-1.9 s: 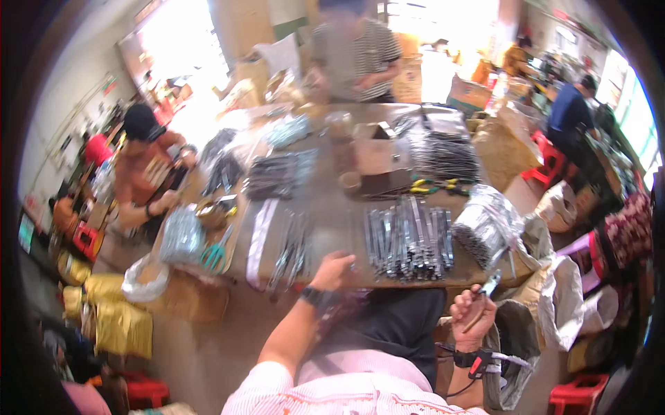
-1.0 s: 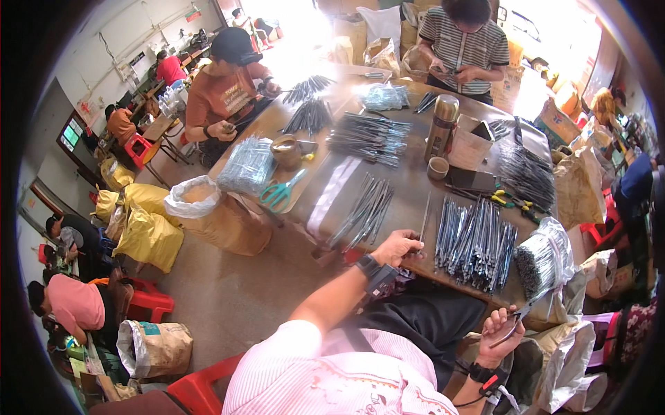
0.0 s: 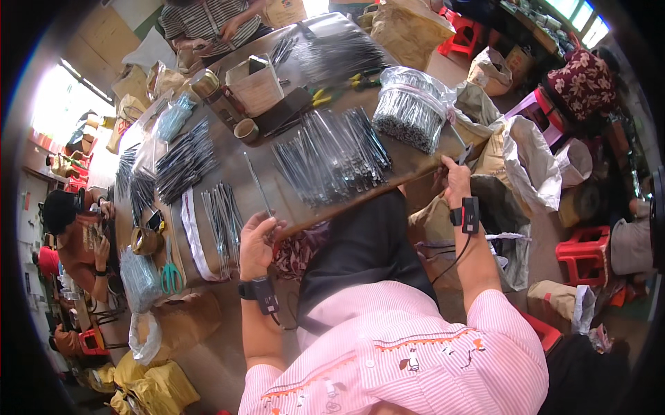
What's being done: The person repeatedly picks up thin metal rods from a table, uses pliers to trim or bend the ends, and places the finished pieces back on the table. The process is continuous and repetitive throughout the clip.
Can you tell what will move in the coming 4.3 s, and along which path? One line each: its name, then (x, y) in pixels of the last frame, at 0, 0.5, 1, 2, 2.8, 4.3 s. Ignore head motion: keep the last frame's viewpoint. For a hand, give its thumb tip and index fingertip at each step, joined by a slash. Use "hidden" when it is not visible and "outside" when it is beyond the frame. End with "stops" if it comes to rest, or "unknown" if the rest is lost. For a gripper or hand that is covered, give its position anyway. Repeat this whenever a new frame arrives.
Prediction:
brown-handled pliers: (463, 157) (464, 149) (449, 146) (410, 182) (400, 187) (392, 206)
flat metal rib: (259, 186) (262, 188) (275, 188) (334, 197) (344, 195) (379, 227)
thin metal rod: (456, 136) (454, 135) (451, 131) (394, 187) (375, 208) (373, 219)
left hand: (271, 218)/(271, 212) (274, 224)/(273, 218) (286, 226)/(284, 218) (354, 227)/(349, 219) (359, 242)/(359, 227) (360, 231)/(356, 228)
right hand: (443, 155)/(443, 159) (441, 150)/(443, 153) (447, 129)/(445, 132) (381, 197)/(383, 193) (377, 197)/(376, 191) (370, 214)/(369, 212)

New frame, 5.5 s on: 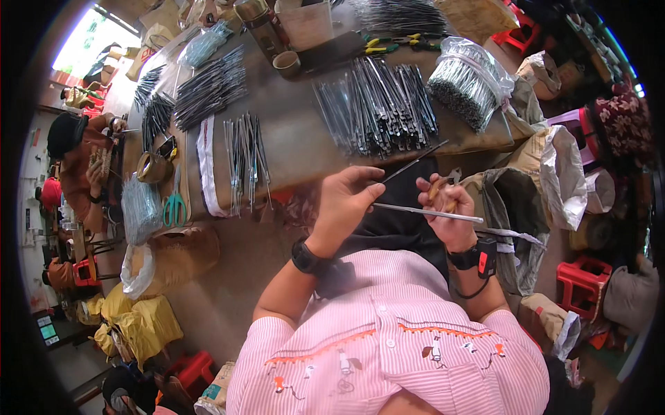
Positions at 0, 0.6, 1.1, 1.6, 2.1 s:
brown-handled pliers: (448, 184) (414, 182) (413, 188) (431, 172) (408, 162)
flat metal rib: (428, 213) (433, 219) (435, 213) (297, 121) (236, 144)
left hand: (382, 187)/(382, 175) (383, 189)/(393, 174) (384, 188)/(391, 176) (272, 153)/(272, 142) (238, 162)/(234, 158)
right hand: (451, 192)/(438, 176) (419, 217)/(409, 168) (422, 209)/(411, 174) (427, 201)/(416, 167) (416, 191)/(405, 165)

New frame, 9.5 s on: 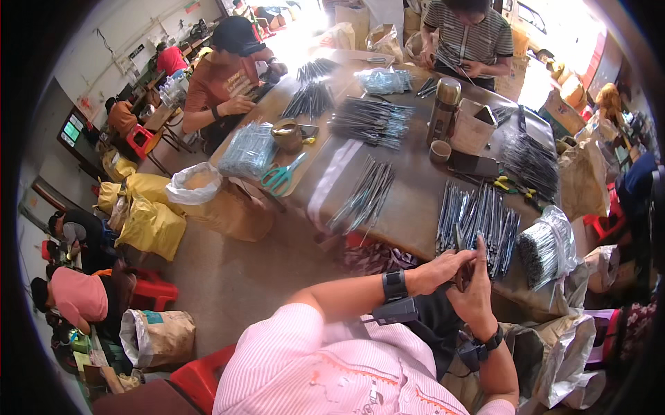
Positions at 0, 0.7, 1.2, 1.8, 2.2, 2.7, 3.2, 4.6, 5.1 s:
brown-handled pliers: (462, 265) (515, 309) (518, 317) (540, 309) (549, 307) (549, 299) (531, 306) (509, 306) (496, 306)
flat metal rib: hidden (441, 205) (441, 200) (448, 216) (434, 214) (426, 192) hidden (468, 277) (474, 283)
thin metal rod: hidden hidden hidden hidden (553, 293) (553, 286) (514, 302) (476, 300) (472, 304)
left hand: (470, 252)/(478, 265) (432, 228)/(427, 224) (427, 228)/(422, 220) (424, 233)/(426, 230) (409, 242)/(412, 234) (402, 241)/(406, 228) (428, 274)/(432, 264) (450, 310)/(457, 305) (453, 315)/(460, 307)
right hand: (454, 284)/(482, 239) (515, 318)/(509, 308) (521, 324)/(514, 314) (532, 300)/(532, 300) (537, 295)/(542, 295) (551, 284)/(548, 284) (521, 302)/(521, 300) (494, 299)/(495, 294) (483, 299)/(482, 295)

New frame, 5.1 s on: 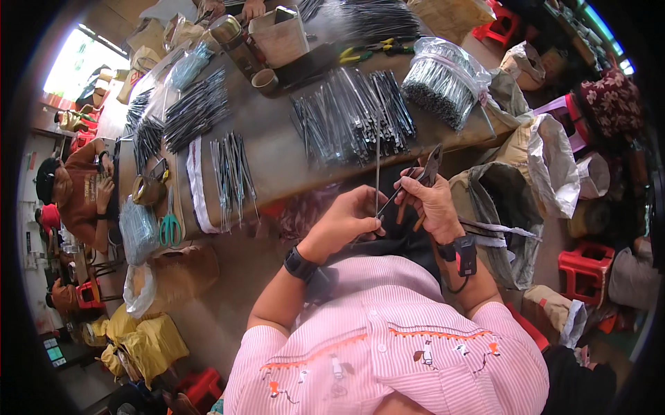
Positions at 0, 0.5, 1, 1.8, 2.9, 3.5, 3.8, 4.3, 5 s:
brown-handled pliers: (427, 175) (427, 176) (431, 189) (397, 190) (399, 193) (402, 192) (402, 186) (399, 185) (397, 181)
flat metal rib: (378, 174) (404, 221) (413, 219) (407, 220) (414, 209) (405, 174) (392, 164) (389, 160) (370, 163)
thin metal rod: (398, 193) (404, 184) (396, 170) (390, 162) (385, 170) (389, 169) (384, 167) (383, 165) (369, 166)
left hand: (384, 220)/(387, 205) (385, 199)/(382, 201) (372, 196)/(375, 183) (360, 192)/(366, 177) (366, 193)/(371, 180) (371, 187)/(369, 180) (366, 197)/(360, 182) (357, 192)/(356, 185) (352, 189)/(351, 181)
right hand: (406, 179)/(404, 175) (399, 184)/(400, 176) (440, 187)/(425, 179) (409, 208)/(399, 186) (402, 208)/(399, 202) (405, 207)/(402, 203) (406, 203)/(402, 198) (402, 200)/(399, 197) (401, 204)/(393, 193)

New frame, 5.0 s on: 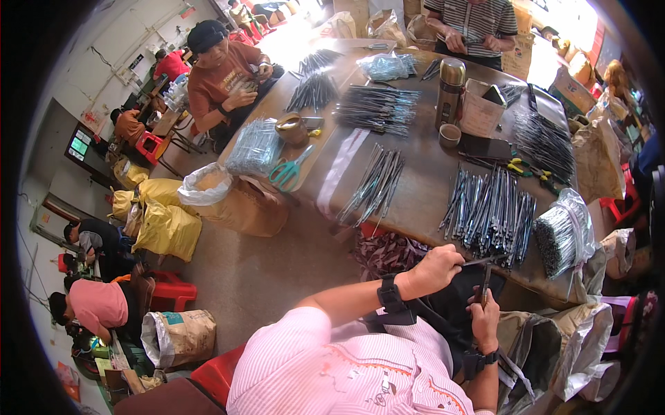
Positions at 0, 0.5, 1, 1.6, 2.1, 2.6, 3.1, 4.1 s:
brown-handled pliers: (485, 285) (492, 287) (588, 325) hidden hidden hidden (594, 330) hidden
flat metal rib: (484, 260) (410, 183) hidden hidden hidden hidden hidden hidden
left hand: (459, 269)/(462, 262) (400, 193)/(394, 180) (388, 197)/(386, 187) (382, 203)/(377, 196) (382, 203)/(376, 199) (391, 205)/(386, 199) (408, 226)/(405, 218) (403, 224)/(402, 224)
right hand: (475, 304)/(476, 292) (479, 308)/(475, 293) (556, 351)/(552, 350) unknown

